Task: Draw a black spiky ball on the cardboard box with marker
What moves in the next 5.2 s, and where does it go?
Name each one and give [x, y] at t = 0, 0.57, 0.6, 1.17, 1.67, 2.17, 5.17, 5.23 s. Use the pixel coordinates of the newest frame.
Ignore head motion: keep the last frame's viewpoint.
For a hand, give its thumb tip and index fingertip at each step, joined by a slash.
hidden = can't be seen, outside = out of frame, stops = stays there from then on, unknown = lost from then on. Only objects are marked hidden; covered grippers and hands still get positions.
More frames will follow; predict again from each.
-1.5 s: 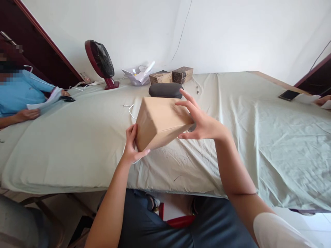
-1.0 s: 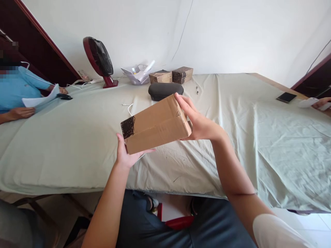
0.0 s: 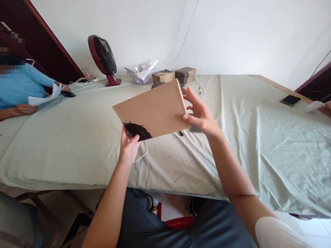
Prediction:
cardboard box with black spiky drawing: [153, 112] [165, 116] [166, 116] [175, 127] [170, 128] [169, 129] [156, 134] [159, 134]
left hand: [141, 135]/[131, 118] [148, 148]/[127, 120] [149, 148]/[125, 120] unknown
right hand: [181, 118]/[183, 84] [192, 130]/[185, 90] [191, 129]/[185, 89] [190, 152]/[186, 84] [184, 151]/[179, 100] [189, 148]/[184, 92] [177, 128]/[177, 127] [178, 127]/[177, 127]

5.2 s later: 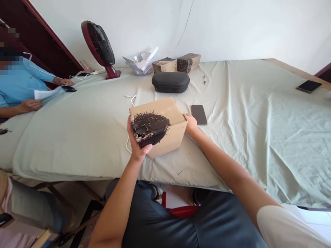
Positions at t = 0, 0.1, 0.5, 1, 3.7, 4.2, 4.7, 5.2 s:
cardboard box with black spiky drawing: [158, 127] [161, 127] [165, 129] [165, 129] [151, 127] [154, 128] [158, 129] [162, 130]
black marker pen: hidden hidden hidden hidden [181, 168] [189, 146] [208, 133] [199, 128]
left hand: [152, 145]/[132, 116] [154, 146]/[133, 117] [157, 148]/[137, 118] [158, 153]/[137, 119] [164, 145]/[124, 116] unknown
right hand: [180, 121]/[180, 120] [181, 120]/[180, 119] [178, 115]/[178, 118] [192, 123]/[186, 120] [160, 150]/[170, 159] [172, 135]/[174, 143] [177, 128]/[182, 130] [170, 133]/[175, 134]

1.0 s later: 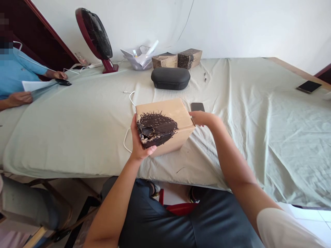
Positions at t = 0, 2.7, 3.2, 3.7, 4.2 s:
cardboard box with black spiky drawing: [164, 127] [150, 124] [154, 125] [157, 127] [162, 128]
black marker pen: hidden [181, 168] [190, 146] [211, 133] [202, 127]
left hand: [157, 152]/[135, 116] [164, 143]/[121, 112] unknown
right hand: [192, 121]/[186, 118] [159, 149]/[169, 158] [172, 133]/[174, 142] [178, 126]/[183, 129] [170, 132]/[176, 133]

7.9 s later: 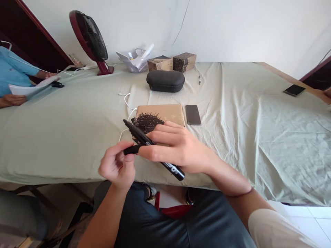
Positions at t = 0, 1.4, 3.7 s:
black marker pen: [154, 149] [195, 80] hidden
black marker cap: [132, 149] [185, 61] hidden
dark smartphone: [193, 114] [193, 114] [140, 131]
left hand: [129, 152]/[126, 143] [138, 148]/[122, 116] unknown
right hand: [149, 153]/[139, 151] [193, 99]/[186, 82] [157, 114]/[128, 138]

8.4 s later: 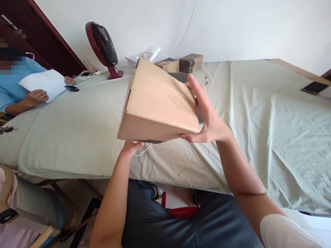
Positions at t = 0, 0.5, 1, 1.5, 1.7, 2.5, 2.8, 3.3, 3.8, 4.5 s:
cardboard box with black spiky drawing: [159, 105] [163, 129] [162, 124] [159, 123] [156, 124] [161, 117] [173, 115] [170, 118] [173, 117] [165, 118]
right hand: [178, 143]/[181, 75] [185, 157]/[172, 89] [163, 161]/[167, 92] [180, 137]/[179, 79] [178, 140]/[170, 88] [183, 107]/[183, 86] [196, 119]/[191, 72] [185, 138]/[180, 93] [183, 125]/[185, 81] [169, 150]/[162, 100]

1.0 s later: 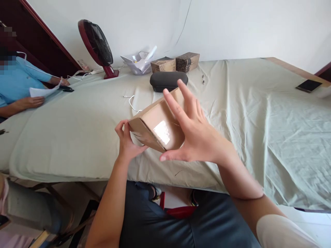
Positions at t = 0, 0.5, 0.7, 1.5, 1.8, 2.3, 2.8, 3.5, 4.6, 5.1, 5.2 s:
cardboard box with black spiky drawing: [158, 124] [155, 123] [152, 124] [157, 117] [168, 115] [166, 118] [169, 117] [161, 117] [162, 134] [160, 131] [161, 131]
left hand: [150, 146]/[127, 120] [120, 123]/[143, 122] [117, 125]/[134, 124] unknown
right hand: [158, 162]/[160, 91] [175, 137]/[173, 78] [173, 140]/[164, 87] [178, 106]/[179, 85] [191, 118]/[185, 71] [180, 138]/[175, 92] [178, 125]/[179, 80] [164, 151]/[155, 100] [181, 154]/[179, 123] [179, 162]/[182, 123] [179, 162]/[182, 123]

